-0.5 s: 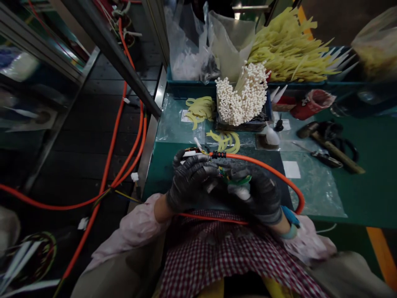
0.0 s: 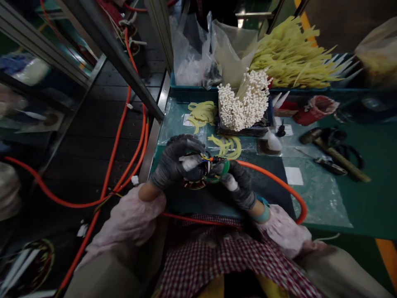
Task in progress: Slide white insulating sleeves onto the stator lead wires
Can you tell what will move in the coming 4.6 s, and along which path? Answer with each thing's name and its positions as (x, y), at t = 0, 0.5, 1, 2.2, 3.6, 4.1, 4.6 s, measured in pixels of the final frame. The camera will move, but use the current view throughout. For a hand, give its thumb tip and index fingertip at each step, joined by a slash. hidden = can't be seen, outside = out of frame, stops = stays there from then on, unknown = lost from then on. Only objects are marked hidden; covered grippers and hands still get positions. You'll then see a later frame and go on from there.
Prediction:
curved yellow insulating strip: hidden hidden (195, 127) (224, 189) (218, 183) (218, 182) (206, 177)
left hand: (200, 153)/(199, 149) (212, 140)/(213, 139) (192, 130)/(192, 130) (207, 191)/(207, 192) (194, 166)/(185, 153) (203, 140)/(205, 128) (200, 163)/(195, 157)
right hand: (219, 174)/(212, 170) (213, 181)/(209, 177) (212, 179)/(208, 174) (222, 178)/(219, 168) (219, 180)/(214, 175) (219, 181)/(213, 174) (199, 187)/(191, 176)

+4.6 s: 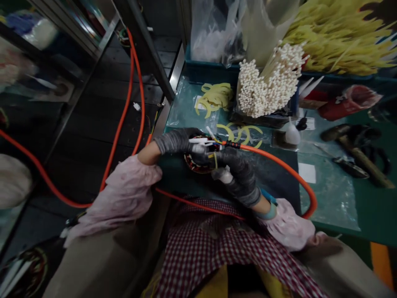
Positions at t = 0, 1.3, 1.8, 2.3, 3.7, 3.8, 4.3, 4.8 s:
stator with orange cable and white-sleeved leads: (202, 154) (186, 168) (184, 168) (201, 172) (217, 163) (219, 162) stops
left hand: (208, 148)/(203, 142) (177, 172)/(171, 159) unknown
right hand: (209, 169)/(200, 158) (189, 186)/(182, 182) (187, 185)/(182, 181) (205, 173)/(204, 154) (222, 176)/(213, 164) (222, 176)/(213, 161) (223, 172)/(212, 164) (223, 168)/(210, 159)

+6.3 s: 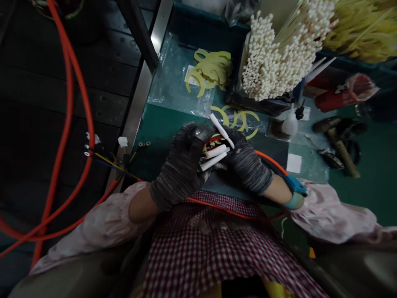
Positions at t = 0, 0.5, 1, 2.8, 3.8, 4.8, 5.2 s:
stator with orange cable and white-sleeved leads: (215, 152) (194, 143) (190, 135) (192, 137) (190, 139) (193, 138) (189, 137)
thin white cable tie: hidden hidden hidden (208, 167) (197, 147) stops
left hand: (206, 166)/(215, 131) (198, 153)/(196, 118) (177, 151)/(199, 146) (198, 155)/(193, 150) (197, 156)/(195, 151) (195, 153)/(193, 151) (193, 152)/(192, 149)
right hand: (210, 163)/(204, 144) (201, 148)/(197, 129) unknown

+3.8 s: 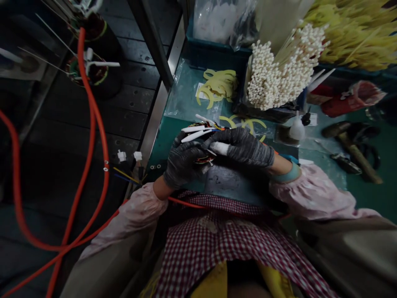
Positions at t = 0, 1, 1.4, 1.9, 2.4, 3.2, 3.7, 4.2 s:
thin white cable tie: hidden hidden hidden hidden hidden (240, 160) (224, 165) (212, 168)
left hand: (208, 160)/(207, 156) (207, 158)/(205, 156) (205, 158)/(204, 154) (193, 157)/(198, 160) (206, 158)/(203, 156) stops

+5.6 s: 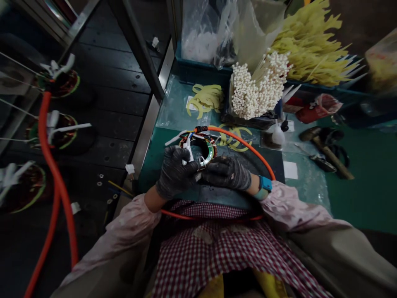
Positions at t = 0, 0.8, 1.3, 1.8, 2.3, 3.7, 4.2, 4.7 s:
stator with orange cable and white-sleeved leads: (199, 151) (191, 152) (195, 154) (201, 161) (207, 169) (220, 156) (212, 156) (214, 162)
small white glue bottle: (278, 135) (278, 134) (226, 177) (217, 192) (234, 186) (276, 162) (276, 129) (289, 136)
thin white cable tie: hidden hidden (200, 177) (210, 187) (223, 200) (236, 184) (212, 194) (202, 201)
thin white cable tie: (202, 163) hidden hidden hidden (238, 178) (248, 168) (236, 182) hidden
right hand: (204, 179)/(202, 179) (275, 134)/(282, 130) (231, 181)/(228, 173) (212, 195)/(212, 186) (224, 188)/(227, 184) (268, 164)/(262, 157) (273, 132)/(282, 116) (222, 180)/(219, 181)

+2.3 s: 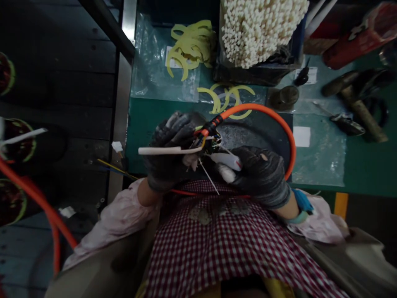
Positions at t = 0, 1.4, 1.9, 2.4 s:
stator with orange cable and white-sleeved leads: (198, 143) (215, 127) (205, 128) (208, 135)
small white glue bottle: (226, 161) (284, 126) (290, 82) (306, 84)
thin white cable tie: (209, 177) (229, 158) (199, 171) (191, 178)
thin white cable tie: (228, 151) (246, 138) (229, 155) hidden
left hand: (199, 150)/(198, 126) (246, 109)/(233, 104) (218, 128)/(225, 96) (216, 134)/(230, 103)
right hand: (213, 164)/(219, 158) (270, 131)/(263, 122) (284, 87)/(300, 60) (214, 154)/(213, 155)

